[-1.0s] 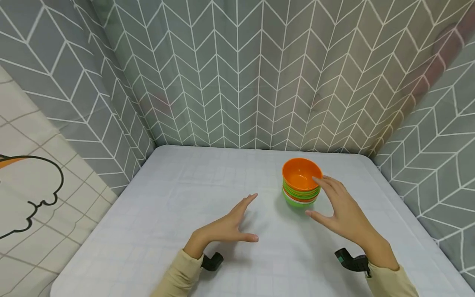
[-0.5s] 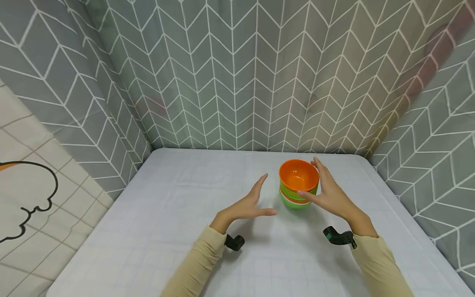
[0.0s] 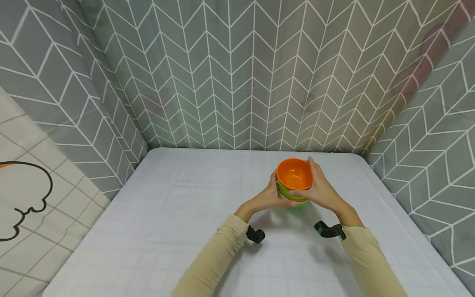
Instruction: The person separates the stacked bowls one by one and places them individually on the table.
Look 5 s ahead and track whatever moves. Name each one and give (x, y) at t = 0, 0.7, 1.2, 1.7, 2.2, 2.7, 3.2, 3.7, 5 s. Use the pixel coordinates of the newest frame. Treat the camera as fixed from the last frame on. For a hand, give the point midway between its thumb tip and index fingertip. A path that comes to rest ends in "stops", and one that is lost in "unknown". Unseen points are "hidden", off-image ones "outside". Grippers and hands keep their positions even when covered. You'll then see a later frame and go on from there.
orange plastic bowl: (295, 175) (295, 174) (295, 175) (302, 168) (338, 174) (333, 192) (330, 196) (331, 197) (331, 200)
right hand: (300, 173) (299, 175) (297, 176) (302, 168) (339, 174) (337, 194) (332, 198) (334, 200) (338, 195)

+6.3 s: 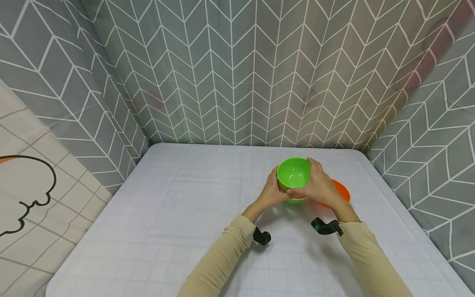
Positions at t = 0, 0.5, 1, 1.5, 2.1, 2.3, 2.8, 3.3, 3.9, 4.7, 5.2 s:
green plastic bowl: (294, 173) (295, 173) (295, 173) (304, 168) (323, 179) (329, 184) (338, 202) (341, 215) (344, 224) (344, 228) (342, 229)
right hand: (298, 174) (296, 175) (297, 174) (307, 170) (327, 180) (334, 186) (343, 205) (346, 219) (351, 228) (351, 233) (357, 227)

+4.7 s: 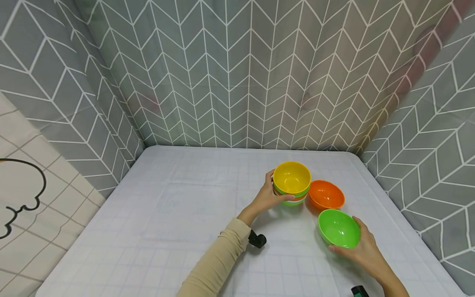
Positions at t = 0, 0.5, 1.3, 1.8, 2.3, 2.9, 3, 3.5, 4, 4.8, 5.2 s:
yellow plastic bowl: (292, 178) (292, 178) (292, 178) (288, 177) (288, 177) (289, 177) (289, 176) (300, 166) (332, 169) (360, 187) (361, 192)
right hand: (346, 235) (352, 228) (311, 178) (292, 176) (291, 179) (291, 177) (291, 176) (301, 167) (335, 170) (363, 190) (361, 196)

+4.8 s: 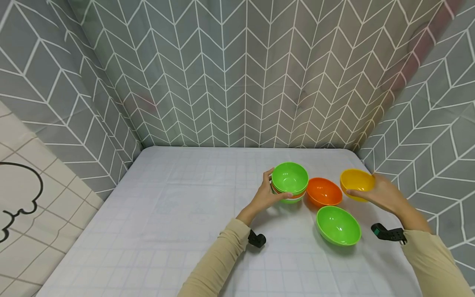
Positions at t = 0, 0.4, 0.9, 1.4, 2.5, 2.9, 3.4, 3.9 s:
yellow plastic bowl: (357, 184) (358, 188) (358, 193) (358, 195) (364, 195) stops
right hand: (360, 187) (358, 193) (359, 198) (360, 200) (318, 171) (294, 175) (291, 178) (292, 180)

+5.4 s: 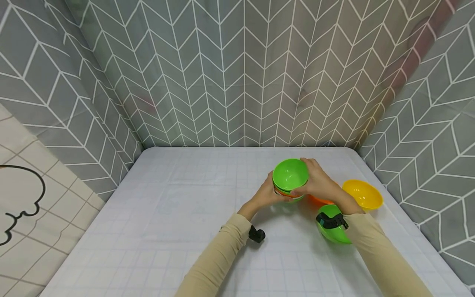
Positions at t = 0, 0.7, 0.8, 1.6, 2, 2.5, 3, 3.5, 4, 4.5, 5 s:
green plastic bowl: (290, 175) (305, 174) (312, 175) (356, 190) (375, 205) (389, 220) (386, 227) stops
right hand: (295, 176) (312, 176) (319, 177) (365, 192) (385, 208) (399, 223) (398, 230) (394, 234) (397, 234) (401, 227) (372, 203)

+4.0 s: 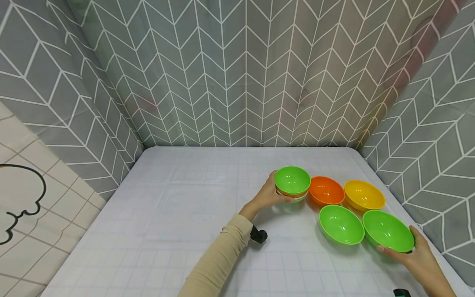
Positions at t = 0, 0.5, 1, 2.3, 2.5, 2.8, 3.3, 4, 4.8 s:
green plastic bowl: (292, 180) (292, 180) (292, 180) (292, 180) (289, 181) (289, 180) (290, 179) (291, 177) (309, 185)
right hand: (400, 235) (404, 228) (375, 203) (299, 182) (295, 183) (292, 185) (294, 185) (295, 181) (310, 189)

